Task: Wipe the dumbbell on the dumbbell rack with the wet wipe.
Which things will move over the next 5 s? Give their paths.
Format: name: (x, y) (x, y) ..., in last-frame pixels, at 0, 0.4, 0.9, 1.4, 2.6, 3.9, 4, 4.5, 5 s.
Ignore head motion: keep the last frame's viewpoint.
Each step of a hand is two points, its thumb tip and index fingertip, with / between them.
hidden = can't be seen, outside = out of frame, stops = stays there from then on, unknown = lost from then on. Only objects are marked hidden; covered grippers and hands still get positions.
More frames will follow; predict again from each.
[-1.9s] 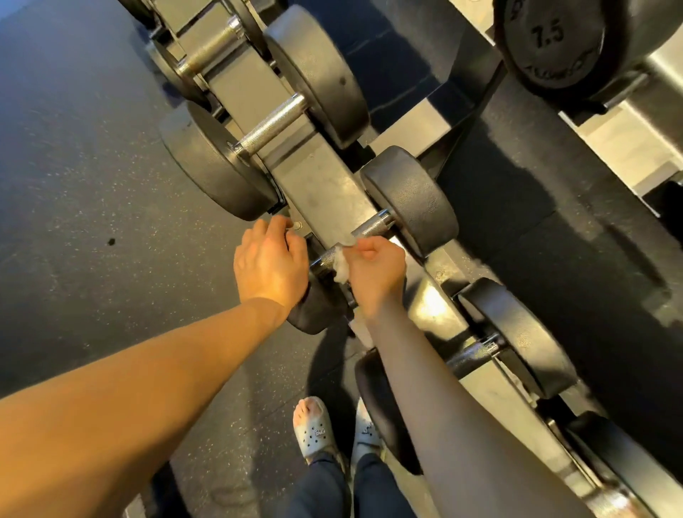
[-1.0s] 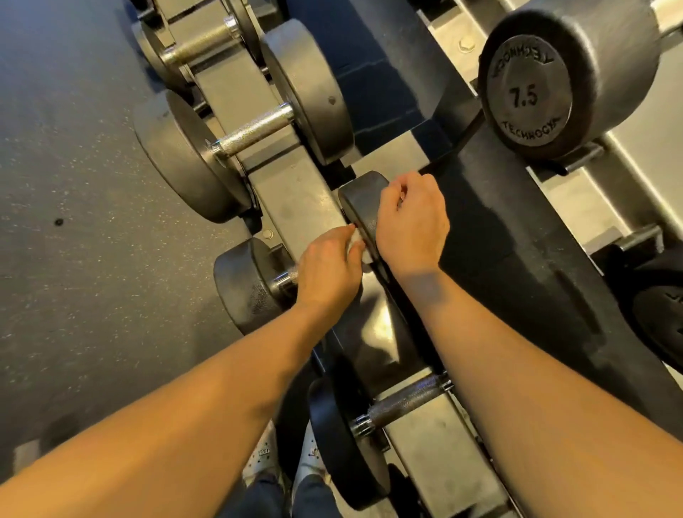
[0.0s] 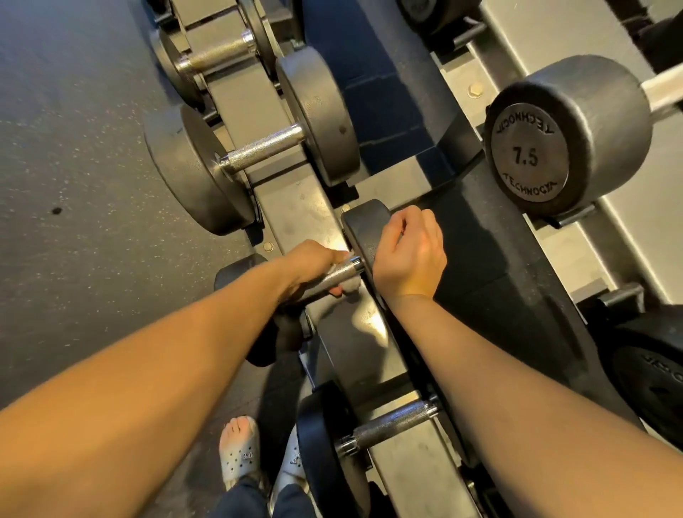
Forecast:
crumpled white wet wipe: (348, 282) (336, 278) (320, 272) (318, 270) (316, 269) (343, 270) (328, 273) (313, 270) (314, 306)
left hand: (346, 254)/(343, 274) (356, 265)/(352, 277) (318, 271)/(311, 274) (310, 272)/(309, 274) (318, 276)/(314, 271) (338, 266)/(330, 262) (317, 276)/(313, 268) (294, 275)/(305, 273) (295, 295)/(297, 283)

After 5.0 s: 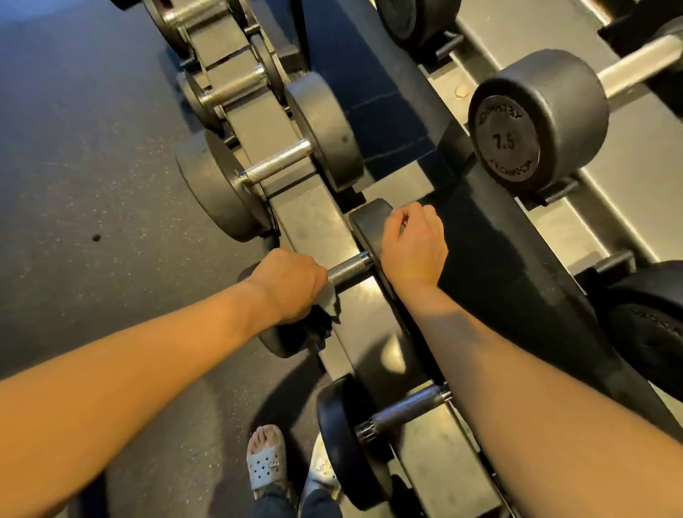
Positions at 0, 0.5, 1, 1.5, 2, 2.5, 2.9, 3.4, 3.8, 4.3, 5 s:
crumpled white wet wipe: (328, 299) (363, 266) (334, 289) (342, 284) (356, 277) (319, 283) (358, 271) (300, 289) (309, 295) (266, 186) (265, 177)
left hand: (310, 289)/(312, 279) (315, 259)/(330, 261) (295, 260)/(291, 276) (295, 261)/(292, 279) (294, 263)/(292, 279) (296, 263)/(294, 280) (301, 271)/(295, 284) (273, 261)/(274, 262) (219, 162)/(223, 148) (198, 121)/(214, 140) (204, 124)/(218, 139)
right hand: (398, 208)/(394, 220) (364, 281)/(355, 281) (324, 300)/(318, 304) (345, 291)/(338, 293) (346, 283)/(346, 278) (316, 300)/(312, 304) (366, 269)/(362, 270) (299, 292)/(302, 294) (310, 295)/(309, 304) (273, 182)/(273, 169) (250, 172)/(256, 183)

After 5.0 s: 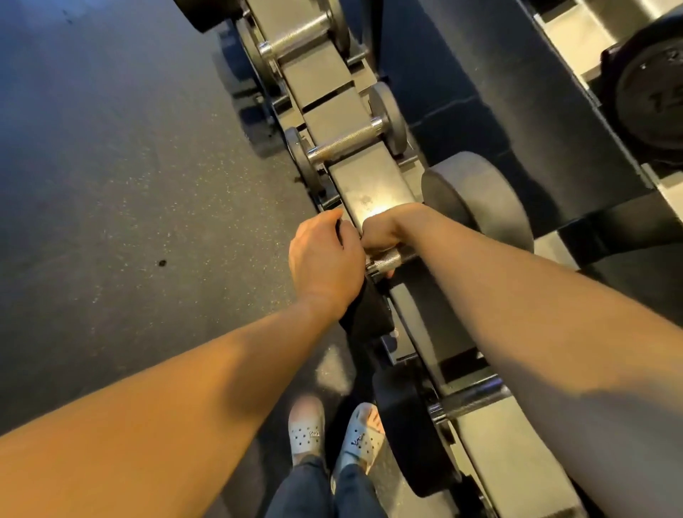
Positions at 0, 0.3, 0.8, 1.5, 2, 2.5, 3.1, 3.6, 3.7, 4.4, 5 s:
crumpled white wet wipe: (386, 260) (387, 261) (387, 263) (385, 253) (413, 264) (411, 264) (398, 264) (394, 242) (397, 217) (386, 239) (377, 257)
left hand: (339, 221)/(352, 235) (340, 222)/(350, 227) (346, 223)/(345, 215) (351, 222)/(349, 218) (350, 224)/(348, 216) (352, 226)/(347, 220) (351, 226)/(347, 217) (353, 225)/(350, 222) (352, 226)/(348, 218) (348, 228)/(346, 222) (348, 231)/(345, 229)
right hand: (369, 253)/(374, 266) (378, 268)/(375, 271) (388, 269)/(392, 267) (394, 261)/(393, 259) (405, 261)/(411, 269) (410, 264)/(410, 257) (381, 257)/(383, 283) (392, 247)/(392, 248) (400, 229)/(401, 221) (383, 248)/(396, 255) (397, 264)/(387, 260)

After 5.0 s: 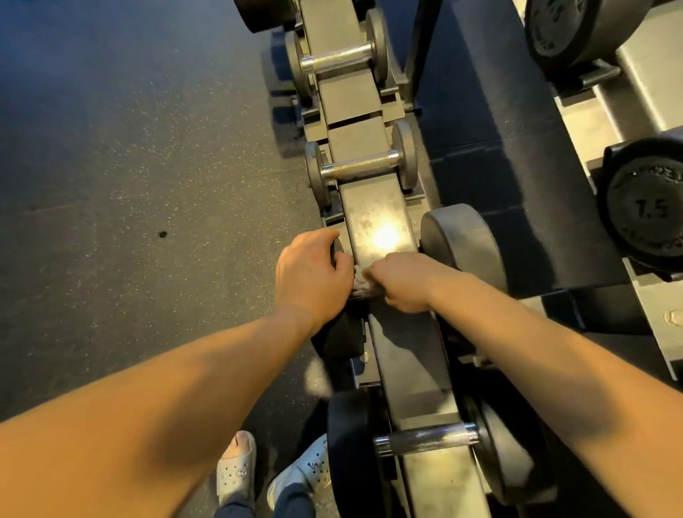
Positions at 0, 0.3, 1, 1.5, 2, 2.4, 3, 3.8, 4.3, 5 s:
crumpled white wet wipe: (363, 282) (363, 291) (365, 310) (382, 266) (389, 273) (400, 271) (422, 271) (428, 288) (418, 291) (439, 271)
left hand: (339, 251)/(337, 248) (339, 249)/(340, 237) (338, 250)/(338, 232) (337, 250)/(337, 232) (341, 251)/(339, 235) (342, 253)/(340, 237) (351, 259)/(346, 250) (354, 260)/(347, 262) (349, 262)/(344, 264) (436, 263)/(438, 282)
right hand: (380, 293)/(372, 287) (352, 265)/(357, 265) (349, 282)/(365, 304) (380, 280)/(383, 281) (382, 283)/(385, 284) (403, 272)/(400, 277) (433, 280)/(421, 282) (413, 293)/(415, 285) (410, 293)/(404, 291) (435, 276)/(419, 263)

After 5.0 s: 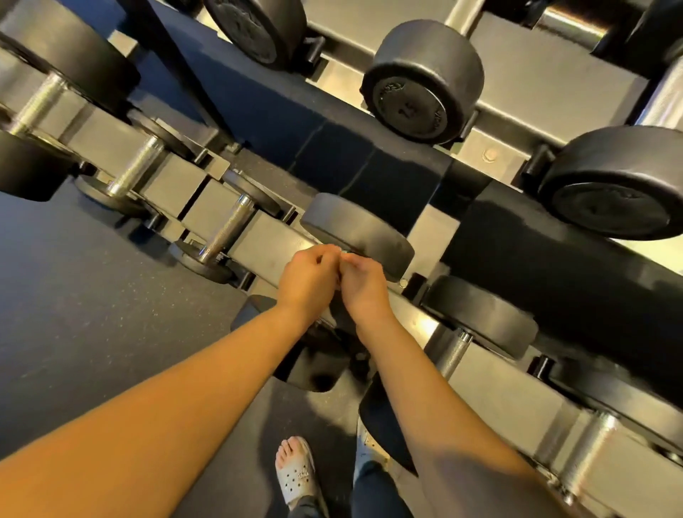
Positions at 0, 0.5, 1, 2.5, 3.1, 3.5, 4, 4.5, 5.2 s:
crumpled white wet wipe: (343, 254) (342, 257) (331, 262) hidden (332, 268) (321, 278) (291, 291) (215, 254) (213, 237)
left hand: (335, 251)/(349, 261) (328, 263)/(338, 271) (325, 261)/(336, 264) (334, 252)/(347, 259) (322, 266)/(333, 270) (314, 277)/(318, 275) (280, 285)/(288, 293) (194, 246)/(206, 240) (222, 268)/(190, 247)
right hand: (343, 259)/(326, 261) (379, 197)/(376, 201) (357, 198)/(356, 217) (362, 198)/(358, 217) (359, 199)/(356, 219) (359, 201)/(357, 220) (348, 203)/(339, 207) (213, 255)/(219, 249) (213, 233)/(219, 234)

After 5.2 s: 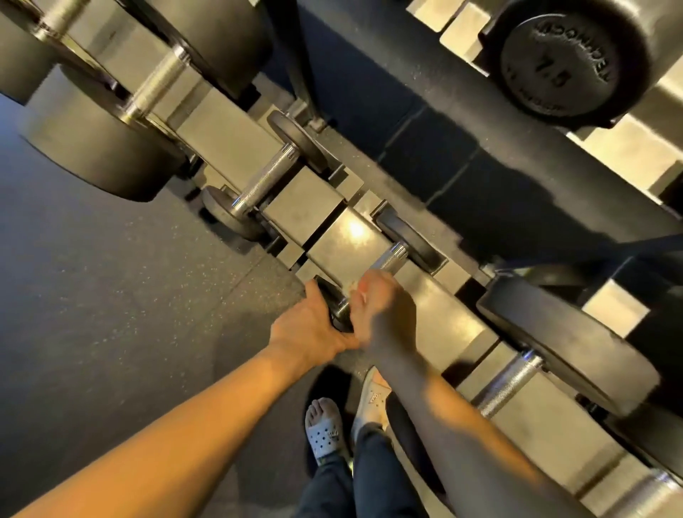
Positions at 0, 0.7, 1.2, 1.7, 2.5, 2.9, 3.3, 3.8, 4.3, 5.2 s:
crumpled white wet wipe: (355, 290) (345, 297) (361, 291) (406, 268) (369, 299) (350, 307) (349, 300) (385, 240) (396, 269) (377, 274)
left hand: (369, 337)/(321, 292) (357, 337)/(313, 285) (366, 344)/(319, 292) (366, 343)/(317, 295) (370, 346)/(315, 294) (369, 343)/(313, 280) (359, 330)/(317, 294) (385, 244)/(390, 250) (391, 248)/(389, 254) (366, 267)/(366, 276)
right hand: (357, 286)/(362, 286) (345, 302)/(344, 298) (370, 285)/(370, 287) (408, 274)/(407, 267) (372, 300)/(365, 302) (344, 299)/(346, 307) (349, 285)/(353, 295) (395, 251)/(375, 249) (378, 195)/(381, 218) (383, 193)/(380, 213)

